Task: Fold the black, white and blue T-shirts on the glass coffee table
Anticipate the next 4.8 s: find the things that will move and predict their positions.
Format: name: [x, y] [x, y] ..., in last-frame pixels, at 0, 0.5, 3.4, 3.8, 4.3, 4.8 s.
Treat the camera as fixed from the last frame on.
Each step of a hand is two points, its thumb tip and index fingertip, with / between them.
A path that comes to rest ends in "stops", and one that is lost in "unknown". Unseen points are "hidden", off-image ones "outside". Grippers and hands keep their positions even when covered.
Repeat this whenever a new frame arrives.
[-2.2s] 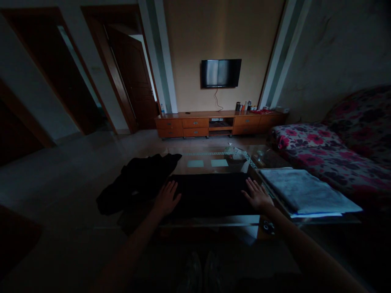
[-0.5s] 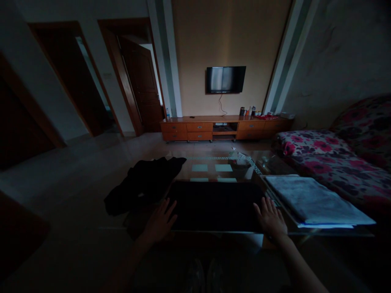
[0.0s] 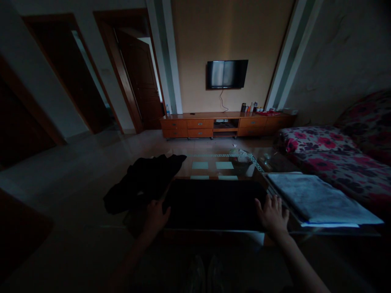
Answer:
plain black T-shirt: [215, 204] [214, 205] [239, 213] [237, 222] [219, 262] [208, 253]
left hand: [167, 207]/[164, 203] [167, 203]/[164, 192] [172, 207]/[172, 207] [190, 216]/[186, 195] [208, 247]/[206, 222] [209, 235]/[210, 222]
right hand: [258, 201]/[268, 196] [244, 205]/[246, 194] [251, 198]/[252, 203] [242, 211]/[240, 192] [241, 250]/[219, 236] [222, 239]/[211, 224]

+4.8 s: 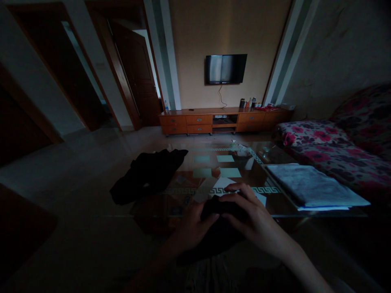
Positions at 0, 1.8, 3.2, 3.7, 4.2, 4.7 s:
plain black T-shirt: [217, 228] [211, 226] [219, 238] [219, 218] [212, 218] [216, 191]
right hand: [230, 216]/[220, 203] [222, 217]/[216, 214] [231, 231]/[227, 216] [244, 200]/[237, 197] [233, 186]/[233, 189] [248, 209]/[239, 204]

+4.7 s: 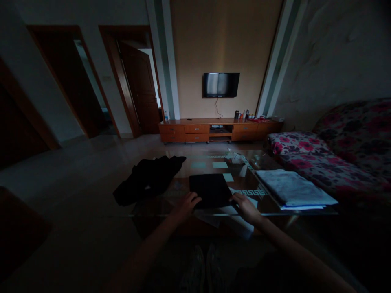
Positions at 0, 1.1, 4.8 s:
left hand: [189, 205]/[202, 199] [206, 194]/[206, 195] [195, 227]/[208, 214]
right hand: [236, 205]/[229, 201] [211, 190]/[215, 182] unknown

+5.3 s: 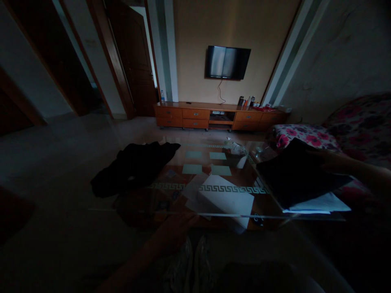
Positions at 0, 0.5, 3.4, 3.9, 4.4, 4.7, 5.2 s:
plain black T-shirt: hidden [305, 187] [361, 214] stops
black T-shirt with red logo: [141, 162] [141, 162] [230, 210] [223, 211] [192, 249] [213, 237] [236, 220]
left hand: [183, 229]/[199, 218] [169, 204]/[178, 192] [171, 182]/[172, 176] [160, 175]/[172, 178] [188, 211]/[198, 206] [186, 240]/[208, 207] [196, 219]/[196, 208]

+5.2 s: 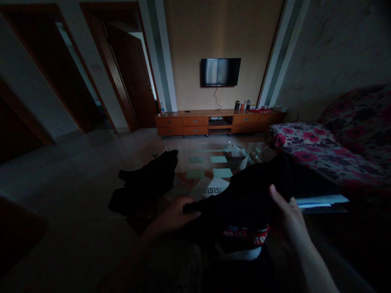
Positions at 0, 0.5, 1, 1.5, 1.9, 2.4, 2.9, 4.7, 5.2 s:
black T-shirt with red logo: [235, 213] [218, 215] [214, 216] [215, 219] [211, 219] [216, 225] [208, 221] outside [205, 196]
left hand: [200, 214]/[199, 205] [175, 181]/[172, 180] [167, 182]/[164, 179] [163, 188]/[167, 182] [159, 177]/[160, 180] [158, 195]/[167, 186] [148, 184]/[150, 181] outside unknown
right hand: [269, 187]/[264, 178] [263, 193]/[270, 192] [266, 194]/[273, 188] [277, 191]/[280, 188] [273, 191]/[274, 189] [279, 194]/[274, 186] [276, 199]/[267, 193] outside unknown

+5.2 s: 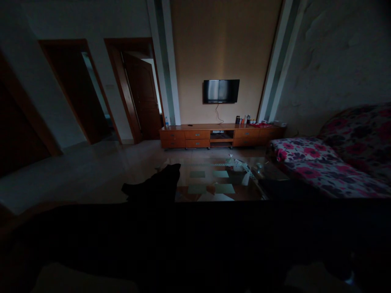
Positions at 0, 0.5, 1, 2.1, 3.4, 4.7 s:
black T-shirt with red logo: [208, 212] [209, 194] [213, 209] [216, 224] [211, 218] [211, 219]

